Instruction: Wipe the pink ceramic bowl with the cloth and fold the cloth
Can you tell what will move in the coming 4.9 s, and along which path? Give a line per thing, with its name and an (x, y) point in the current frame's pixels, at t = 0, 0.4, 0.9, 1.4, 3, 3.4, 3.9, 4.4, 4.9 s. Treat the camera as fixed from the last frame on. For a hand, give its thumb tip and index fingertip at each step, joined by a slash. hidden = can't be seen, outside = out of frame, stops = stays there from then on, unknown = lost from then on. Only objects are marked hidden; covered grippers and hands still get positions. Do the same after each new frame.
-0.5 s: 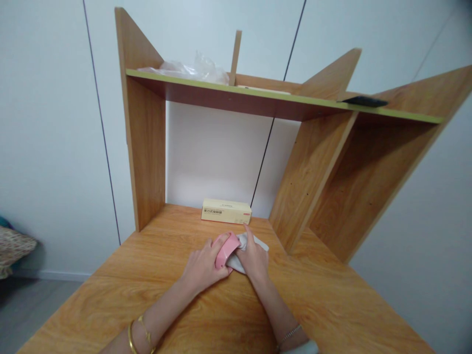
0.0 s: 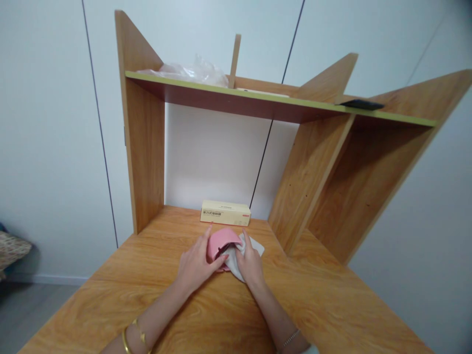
left hand: (224, 259)/(213, 228) (218, 259)/(211, 228) (220, 264)/(217, 231) (219, 265)/(217, 231) (222, 257)/(210, 229) (222, 266)/(215, 232) (221, 268)/(217, 230) (223, 256)/(212, 227) (221, 263)/(217, 232)
right hand: (239, 249)/(243, 231) (232, 250)/(241, 234) (229, 257)/(238, 243) (235, 250)/(246, 230) (234, 249)/(237, 234) (236, 249)/(243, 228) stops

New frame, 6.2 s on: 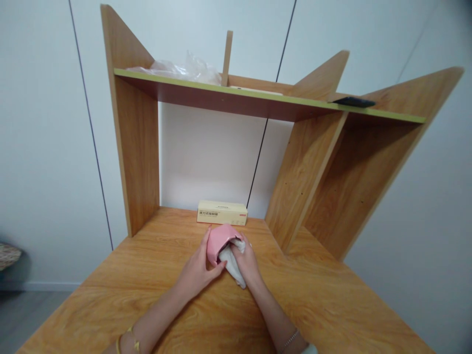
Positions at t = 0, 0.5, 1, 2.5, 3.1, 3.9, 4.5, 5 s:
pink ceramic bowl: (223, 244) (219, 252) (220, 254) (218, 251) (217, 253) (218, 254) (222, 246) (214, 252)
left hand: (223, 262)/(208, 228) (217, 267)/(214, 233) (218, 267)/(216, 233) (219, 260)/(210, 228) (216, 264)/(213, 235) (215, 266)/(216, 235) (221, 261)/(209, 228) (212, 261)/(211, 231)

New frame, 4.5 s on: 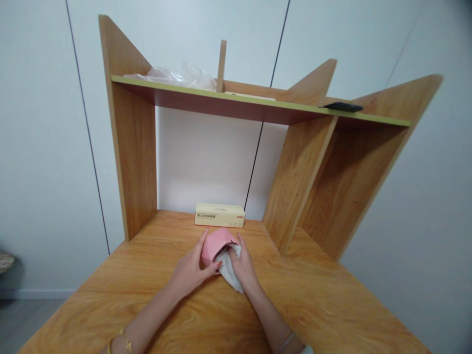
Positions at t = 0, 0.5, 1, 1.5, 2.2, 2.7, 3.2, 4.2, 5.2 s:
pink ceramic bowl: (219, 248) (212, 254) (215, 256) (217, 255) (213, 252) (212, 251) (217, 257) (217, 249) (219, 248)
left hand: (218, 262)/(206, 230) (209, 263)/(209, 234) (211, 271)/(215, 237) (218, 260)/(205, 228) (211, 261)/(210, 234) (208, 259)/(206, 235) (216, 276)/(217, 239) (216, 265)/(209, 232) (218, 264)/(206, 230)
right hand: (232, 249)/(238, 233) (230, 251)/(236, 230) (231, 252)/(238, 226) (234, 252)/(241, 229) (227, 250)/(238, 229) (220, 262)/(234, 237) (229, 254)/(239, 229) (228, 248)/(237, 231) (233, 247)/(239, 231)

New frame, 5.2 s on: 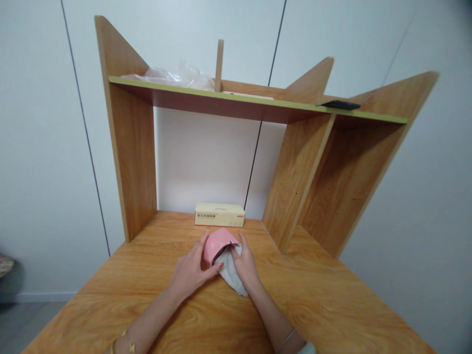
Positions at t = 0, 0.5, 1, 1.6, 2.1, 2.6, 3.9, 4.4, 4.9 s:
left hand: (219, 264)/(207, 230) (213, 271)/(216, 239) (217, 276)/(220, 240) (216, 257)/(204, 228) (211, 259)/(208, 233) (218, 264)/(213, 233) (216, 271)/(217, 238) (220, 268)/(214, 234) (217, 263)/(208, 233)

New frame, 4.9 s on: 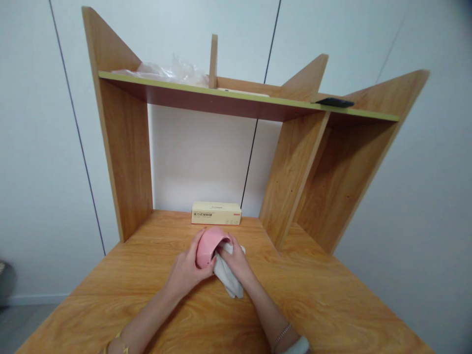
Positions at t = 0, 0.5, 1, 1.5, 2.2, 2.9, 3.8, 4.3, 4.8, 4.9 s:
pink ceramic bowl: (212, 247) (213, 256) (220, 241) (214, 245) (212, 251) (214, 246) (213, 254) (214, 256) (217, 242) (215, 243)

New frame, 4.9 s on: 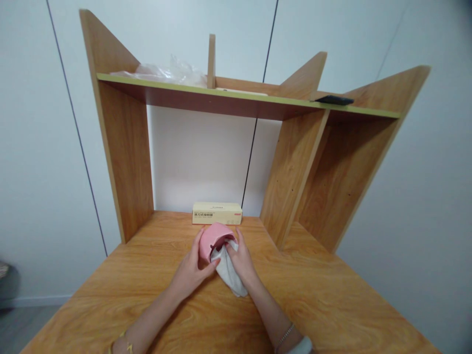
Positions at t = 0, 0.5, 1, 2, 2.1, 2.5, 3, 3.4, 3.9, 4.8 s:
pink ceramic bowl: (216, 243) (214, 252) (214, 253) (213, 244) (213, 243) (212, 249) (206, 250) (191, 241) (193, 239) (254, 243)
light grey cloth: (229, 270) (229, 266) (231, 270) (228, 272) (227, 272) (230, 273) (230, 266) (232, 269) (210, 291) (210, 289)
left hand: (217, 260)/(203, 229) (217, 266)/(210, 236) (216, 267)/(210, 236) (213, 254)/(196, 226) (211, 253)/(196, 226) (214, 257)/(207, 232) (198, 246)/(196, 232) (180, 236)/(182, 235) (181, 236)/(183, 230) (196, 242)/(200, 253)
right hand: (228, 244)/(236, 226) (230, 247)/(240, 225) (228, 250)/(238, 228) (227, 244)/(231, 230) (225, 245)/(229, 232) (226, 248)/(233, 230) (229, 241)/(239, 224) (241, 253)/(236, 253) (205, 239)/(209, 230) (262, 238)/(262, 239)

